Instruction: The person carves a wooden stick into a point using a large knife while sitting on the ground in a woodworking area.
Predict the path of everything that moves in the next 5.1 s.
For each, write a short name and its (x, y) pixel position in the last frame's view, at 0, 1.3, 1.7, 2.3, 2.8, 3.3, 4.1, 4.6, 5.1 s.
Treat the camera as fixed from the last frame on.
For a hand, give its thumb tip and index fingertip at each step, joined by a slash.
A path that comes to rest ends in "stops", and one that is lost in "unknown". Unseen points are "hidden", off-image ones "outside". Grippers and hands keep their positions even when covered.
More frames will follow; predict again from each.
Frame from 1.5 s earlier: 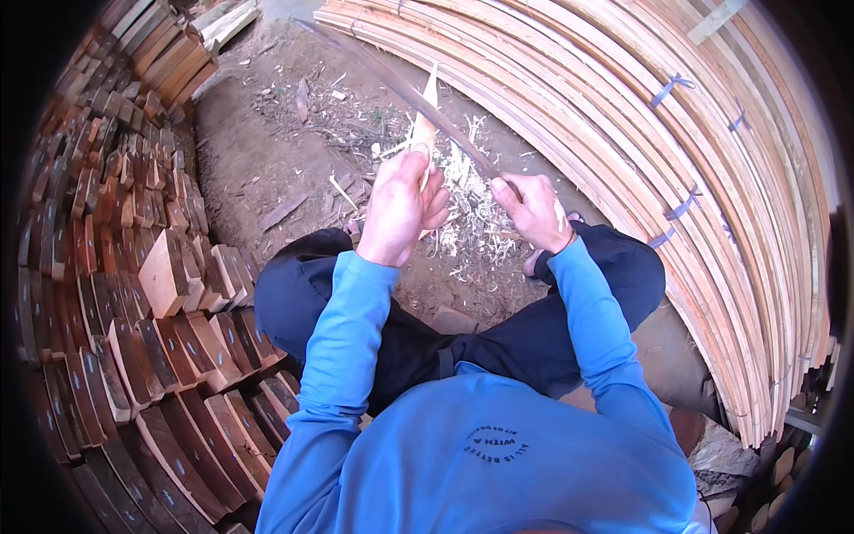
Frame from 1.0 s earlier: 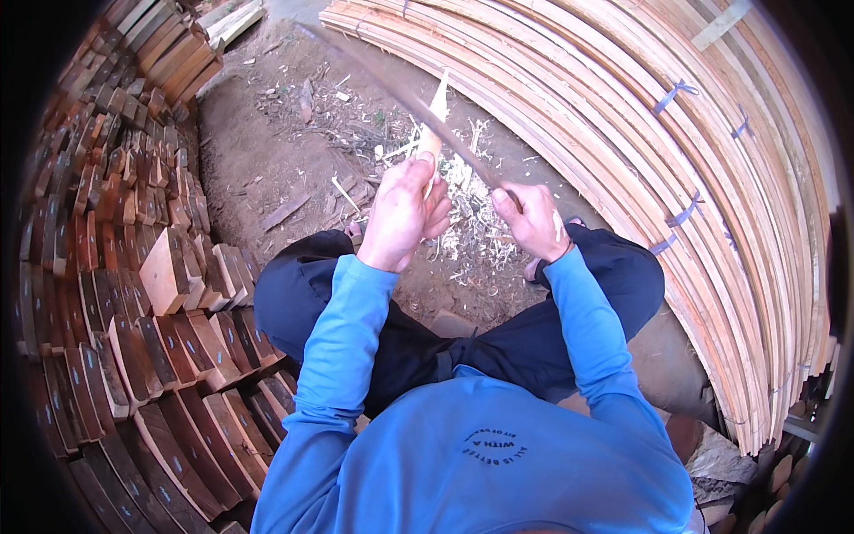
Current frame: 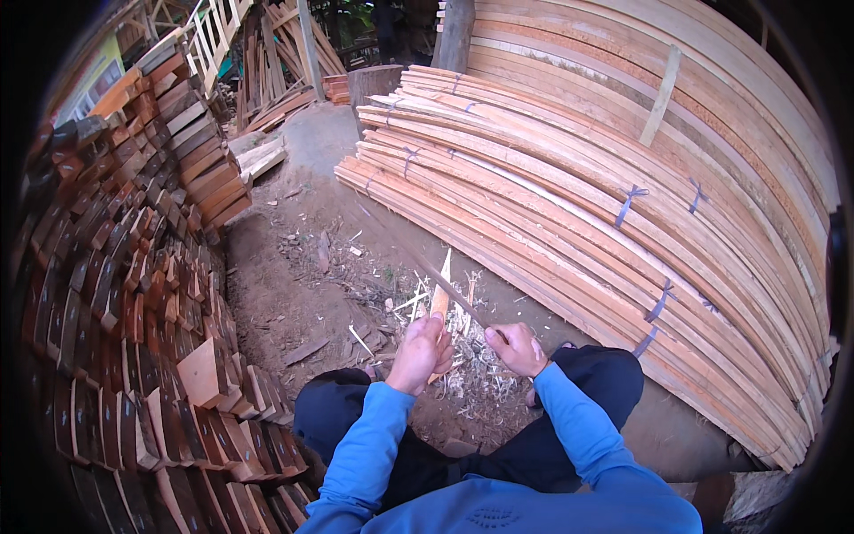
large machete knife with wooden handle: (432, 272) (443, 237) (428, 244) (433, 250) (460, 226) (421, 273) (422, 258) (492, 231) (549, 261)
pale pointed wooden stick: (439, 307) (436, 305) (432, 301) (432, 306) (440, 303) (425, 289) (432, 298) (436, 289) (400, 283)
left hand: (439, 305)/(442, 323) (438, 308)/(440, 326) (434, 308)/(437, 327) (434, 311)/(437, 330) (435, 311)/(440, 331) (427, 297)/(433, 314) (432, 305)/(436, 322) (435, 306)/(443, 321) (407, 292)/(414, 302)
right hand: (485, 331)/(493, 344) (487, 299)/(499, 320) (480, 306)/(490, 325) (480, 307)/(492, 327) (493, 283)/(507, 311) (485, 332)/(497, 339) (479, 321)/(490, 332) (496, 273)/(505, 296) (548, 293)/(550, 313)

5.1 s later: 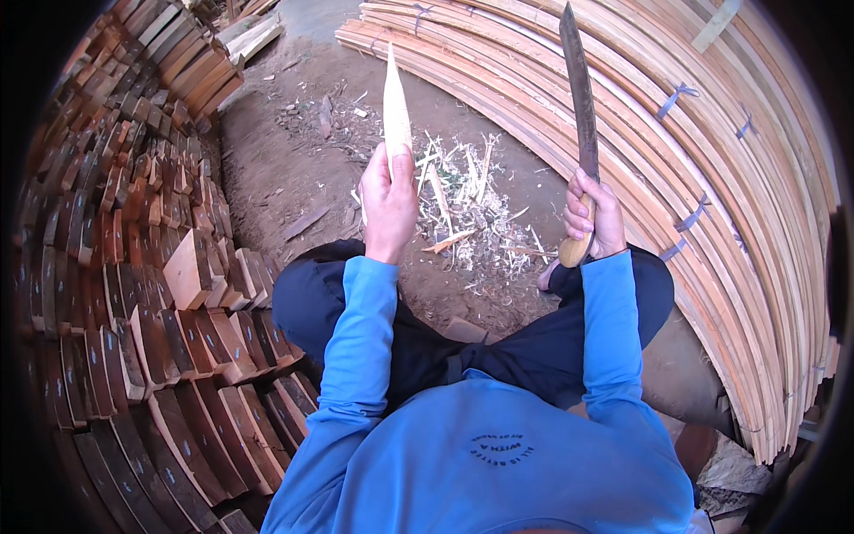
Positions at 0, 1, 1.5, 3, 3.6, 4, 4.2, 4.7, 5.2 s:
large machete knife with wooden handle: (586, 131) (533, 121) (548, 120) (441, 161) (423, 165) (431, 151) (423, 159) (424, 153) (427, 149)
pale pointed wooden stick: (398, 136) (463, 224) (494, 216) (439, 185) (424, 173) (441, 175) (428, 174) (433, 173) (437, 171)
left hand: (406, 147)/(416, 159) (479, 204)/(503, 187) (488, 216)/(489, 231) (437, 178)/(446, 194) (423, 168)/(428, 183) (435, 162)/(442, 185) (426, 171)/(430, 190) (429, 167)/(438, 185) (430, 161)/(437, 184)
right hand: (582, 168)/(581, 192) (519, 163)/(513, 180) (525, 158)/(526, 167) (509, 218)/(515, 214) (493, 216)/(509, 228) (495, 208)/(510, 225) (488, 214)/(505, 227) (480, 201)/(501, 218) (495, 207)/(511, 226)

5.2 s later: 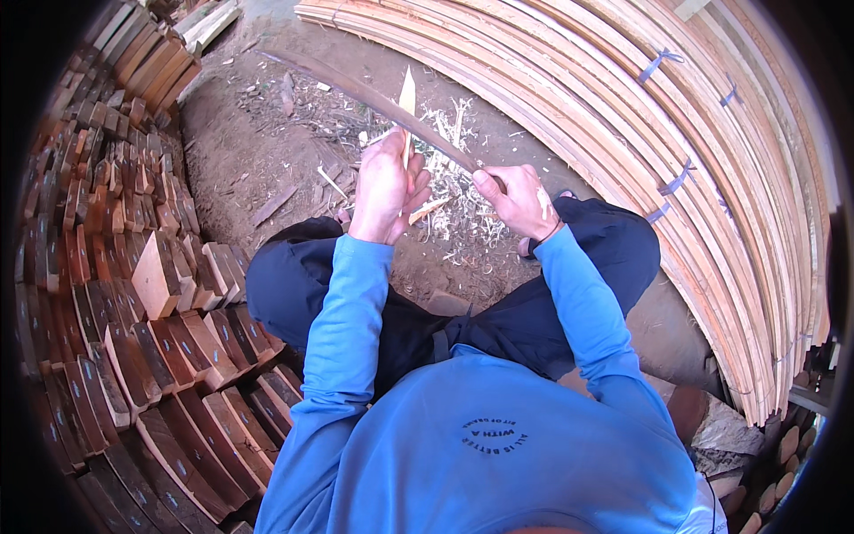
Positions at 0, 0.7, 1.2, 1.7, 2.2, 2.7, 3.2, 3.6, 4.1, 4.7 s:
large machete knife with wooden handle: (395, 113) (377, 110) (387, 120) (387, 111) (376, 106) (383, 127) (402, 115) (406, 112) (385, 118) (429, 68)
pale pointed wooden stick: (407, 136) (384, 130) (398, 128) (401, 132) (401, 136) (390, 136) (408, 137) (413, 133) (391, 132) (423, 139)
left hand: (399, 125)/(409, 149) (388, 123)/(394, 145) (393, 127)/(407, 145) (398, 124)/(407, 144) (398, 129)/(409, 144) (387, 128)/(403, 143) (402, 126)/(415, 150) (407, 129)/(418, 150) (385, 122)/(396, 146) (417, 133)/(427, 160)
right hand: (473, 171)/(490, 190) (450, 165)/(471, 179) (464, 184)/(480, 196) (455, 172)/(469, 184) (445, 165)/(468, 180) (452, 178)/(471, 192) (469, 177)/(486, 197) (474, 185)/(485, 201) (459, 180)/(476, 195) (475, 143)/(488, 165)

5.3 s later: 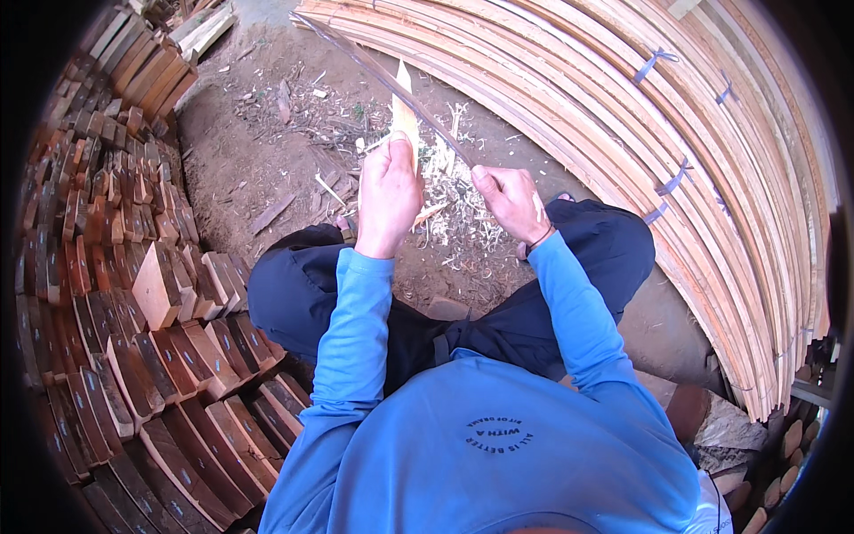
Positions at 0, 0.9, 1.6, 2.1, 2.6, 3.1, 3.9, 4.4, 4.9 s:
large machete knife with wooden handle: (408, 99) (397, 130) (386, 128) (411, 108) (402, 118) (393, 111) (417, 84) (409, 102) (406, 108)
pale pointed wooden stick: (404, 135) (394, 136) (379, 140) (410, 144) (413, 146) (406, 146) (416, 150) stops
left hand: (397, 134)/(416, 169) (389, 137)/(402, 162) (376, 137)/(383, 160) (404, 136)/(414, 169) (407, 139)/(422, 172) (399, 136)/(410, 167) (412, 143)/(421, 175) stops
right hand: (471, 171)/(476, 187) (477, 210)/(487, 214) (471, 182)/(500, 178) (487, 165)/(504, 183) (482, 174)/(494, 192) (471, 177)/(484, 193) (480, 152)/(493, 174) (480, 173)/(491, 189) (482, 178)/(494, 193)

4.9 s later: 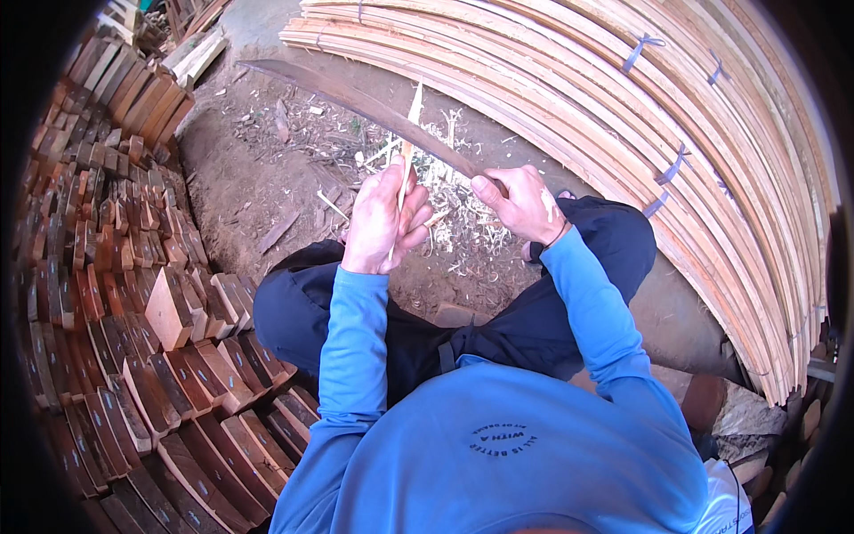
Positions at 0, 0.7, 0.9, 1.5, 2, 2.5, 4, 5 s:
large machete knife with wooden handle: (391, 120) (408, 86) (397, 108) (387, 122) (396, 96) (392, 111) (404, 108) (469, 61)
pale pointed wooden stick: (406, 164) (408, 172) (405, 171) (396, 165) (394, 179) (400, 171) (399, 150) (427, 148)
left hand: (398, 155)/(411, 187) (399, 161)/(412, 191) (394, 161)/(410, 190) (387, 157)/(400, 186) (386, 161)/(397, 192) (390, 160)/(399, 191) (396, 155)/(411, 188) (424, 165)/(436, 176)
right hand: (470, 183)/(486, 196) (472, 152)/(489, 166) (475, 168)/(490, 181) (473, 187)/(481, 190) (470, 158)/(491, 173) (481, 173)/(492, 182) (486, 173)/(499, 185) (463, 164)/(450, 166)

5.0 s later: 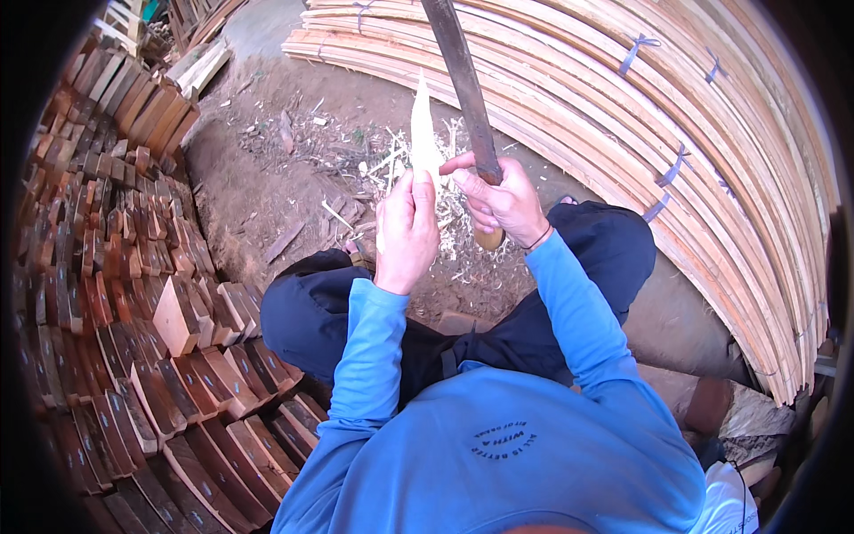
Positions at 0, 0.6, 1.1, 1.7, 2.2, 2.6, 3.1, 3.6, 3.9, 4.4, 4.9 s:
large machete knife with wooden handle: (462, 72) (464, 80) (485, 83) (423, 105) (522, 87) (553, 56) (530, 45) (474, 64) (445, 54) (440, 45) (403, 70)
pale pointed wooden stick: (424, 160) (445, 183) (396, 161) (392, 176) (415, 180) (460, 171) (457, 218) (449, 178) (459, 174) (457, 166) (447, 156)
left hand: (421, 176)/(434, 187) (430, 181)/(454, 211) (422, 174)/(433, 178) (418, 178)/(423, 178) (400, 184)/(406, 182) (415, 216)/(454, 189) (448, 212)/(464, 237) (442, 183)/(454, 203) (454, 191)/(452, 207) (452, 190)/(451, 217) (445, 185)/(440, 213)
right hand: (459, 175)/(447, 177) (456, 174)/(455, 173) (473, 187)/(472, 182) (464, 213)/(470, 214) (505, 160)/(505, 162) (537, 118)/(532, 118) (514, 135)/(514, 133) (487, 159)/(485, 167) (463, 159)/(475, 169) (461, 145)/(478, 160) (453, 169)/(467, 174)

